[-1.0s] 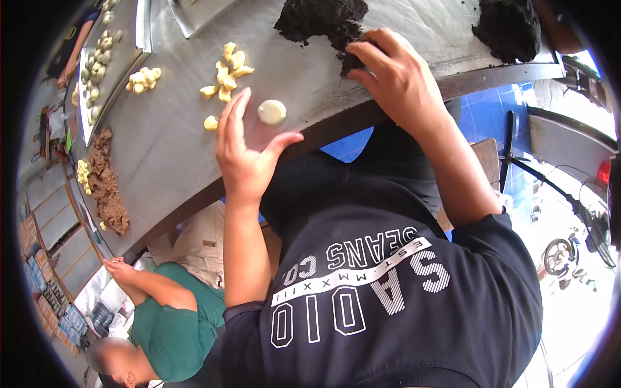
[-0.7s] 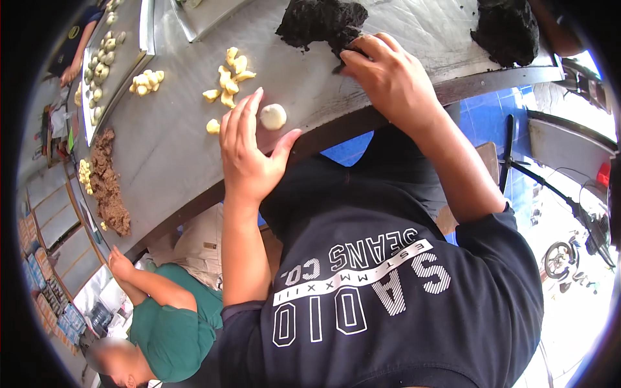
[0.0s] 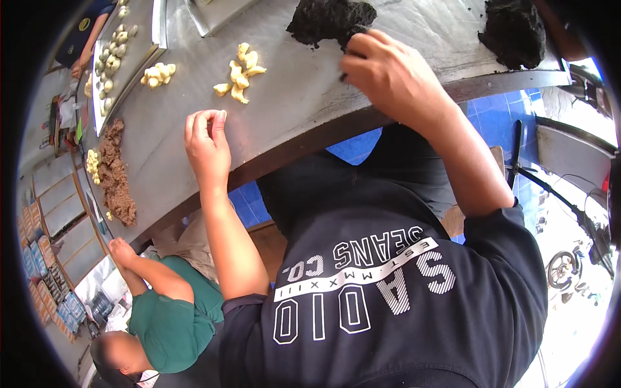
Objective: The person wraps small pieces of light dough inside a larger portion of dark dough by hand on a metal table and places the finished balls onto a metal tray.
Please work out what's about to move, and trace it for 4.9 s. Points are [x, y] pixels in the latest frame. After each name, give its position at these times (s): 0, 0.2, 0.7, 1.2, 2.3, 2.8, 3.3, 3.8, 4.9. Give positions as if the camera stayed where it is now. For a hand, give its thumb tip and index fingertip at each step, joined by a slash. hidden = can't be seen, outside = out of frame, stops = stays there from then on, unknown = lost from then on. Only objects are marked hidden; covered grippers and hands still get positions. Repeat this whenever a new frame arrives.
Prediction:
small light dough piece: [210, 127] [266, 119] hidden hidden [279, 80] [285, 134] [274, 115] [272, 117] [243, 125]
small dark dough portion: [345, 74] [361, 71] [348, 71] [341, 77] [291, 84] [291, 133] [276, 114] [275, 115] hidden
small dark dough lump: hidden hidden hidden hidden hidden hidden [354, 53] [346, 78] [354, 53]
left hand: [220, 113]/[216, 110] [265, 117]/[259, 113] [276, 98]/[273, 88] [297, 55]/[288, 64] [262, 90]/[255, 69] [333, 148]/[304, 115] [276, 105]/[290, 114] [308, 138]/[286, 113] [281, 117]/[270, 128]
right hand: [351, 76]/[355, 73] [362, 83]/[357, 71] [356, 78]/[357, 66] [353, 78]/[355, 74] [301, 99]/[297, 84] [310, 136]/[290, 112] [364, 58]/[355, 49] [361, 86]/[348, 75] [353, 65]/[346, 51]

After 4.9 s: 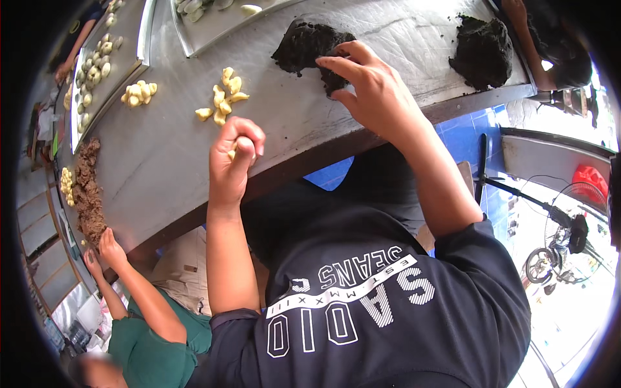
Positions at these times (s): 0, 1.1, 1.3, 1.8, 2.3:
small light dough piece: [234, 150] [245, 148] [247, 147] [267, 142] [270, 152]
small dark dough lump: [334, 81] [295, 94] [299, 89] [309, 77] [305, 108]
left hand: [266, 143]/[253, 154] [244, 137]/[251, 151] [266, 135]/[265, 139] [267, 136]/[258, 106] [271, 154]/[262, 123]
right hand: [332, 92]/[327, 78] [302, 104]/[298, 97] [288, 80]/[290, 73] [325, 85]/[322, 81] [315, 108]/[318, 103]

